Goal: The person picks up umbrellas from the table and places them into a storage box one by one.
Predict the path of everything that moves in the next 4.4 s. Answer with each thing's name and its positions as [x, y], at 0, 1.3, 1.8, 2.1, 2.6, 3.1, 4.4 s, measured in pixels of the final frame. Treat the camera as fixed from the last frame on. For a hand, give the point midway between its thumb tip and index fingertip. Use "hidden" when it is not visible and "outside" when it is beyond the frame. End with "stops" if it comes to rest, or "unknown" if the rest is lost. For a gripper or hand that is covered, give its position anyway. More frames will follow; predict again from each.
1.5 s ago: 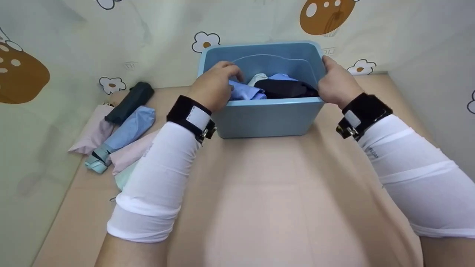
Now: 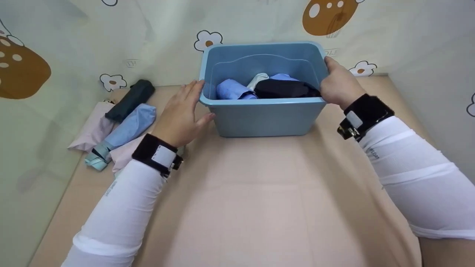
mint green folded umbrella: [144, 165] [144, 165] [144, 165] [145, 165] [146, 166] [150, 162] [210, 92]
left hand: [206, 100] [173, 145] [176, 149] [178, 149] [176, 149] [180, 145] [239, 90]

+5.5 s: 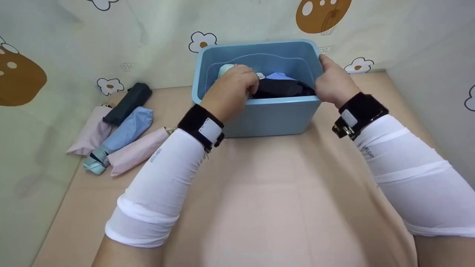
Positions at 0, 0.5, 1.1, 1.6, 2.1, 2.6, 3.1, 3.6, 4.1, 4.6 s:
mint green folded umbrella: [231, 79] [229, 78] [219, 80] stops
left hand: [246, 91] [247, 88] [240, 97] [232, 99] [221, 100] [208, 98] [205, 98] [192, 103] [178, 129] [170, 135]

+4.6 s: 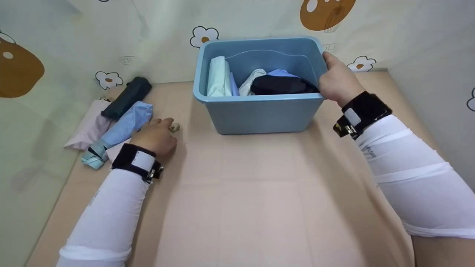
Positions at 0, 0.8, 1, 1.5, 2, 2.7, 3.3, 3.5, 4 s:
pink folded umbrella with cream strap: [126, 148] [139, 146] [140, 146] [139, 146] [139, 146] [140, 145] [143, 142] [150, 133] [165, 107]
left hand: [170, 131] [168, 131] [168, 132] [167, 134] [166, 136] [166, 136] [170, 130] [172, 122] [188, 93]

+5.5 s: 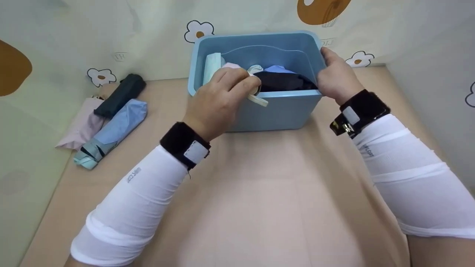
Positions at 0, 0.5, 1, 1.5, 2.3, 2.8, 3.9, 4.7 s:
pink folded umbrella with cream strap: [235, 76] [244, 82] [242, 82] [243, 81] [244, 82] [241, 86] [246, 92] [242, 90]
left hand: [247, 86] [235, 83] [239, 81] [237, 80] [236, 81] [238, 86] [231, 99] [124, 118]

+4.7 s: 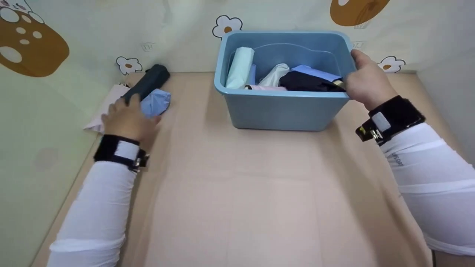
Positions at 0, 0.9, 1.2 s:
teal umbrella in light blue sleeve: [143, 113] [134, 114] [154, 85]
left hand: [149, 106] [130, 117] [150, 86]

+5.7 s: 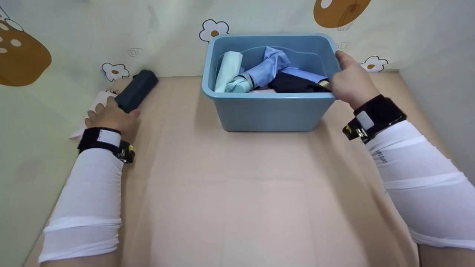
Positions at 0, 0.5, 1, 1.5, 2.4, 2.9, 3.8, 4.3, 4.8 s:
pale pink sleeved umbrella: [96, 111] [96, 111] [99, 110] [109, 112] [121, 112] [121, 112] [120, 104] [123, 96] [130, 88]
left hand: [122, 107] [114, 120] [100, 122] [106, 123] [119, 123] [120, 127] [120, 117] [120, 108] [128, 98]

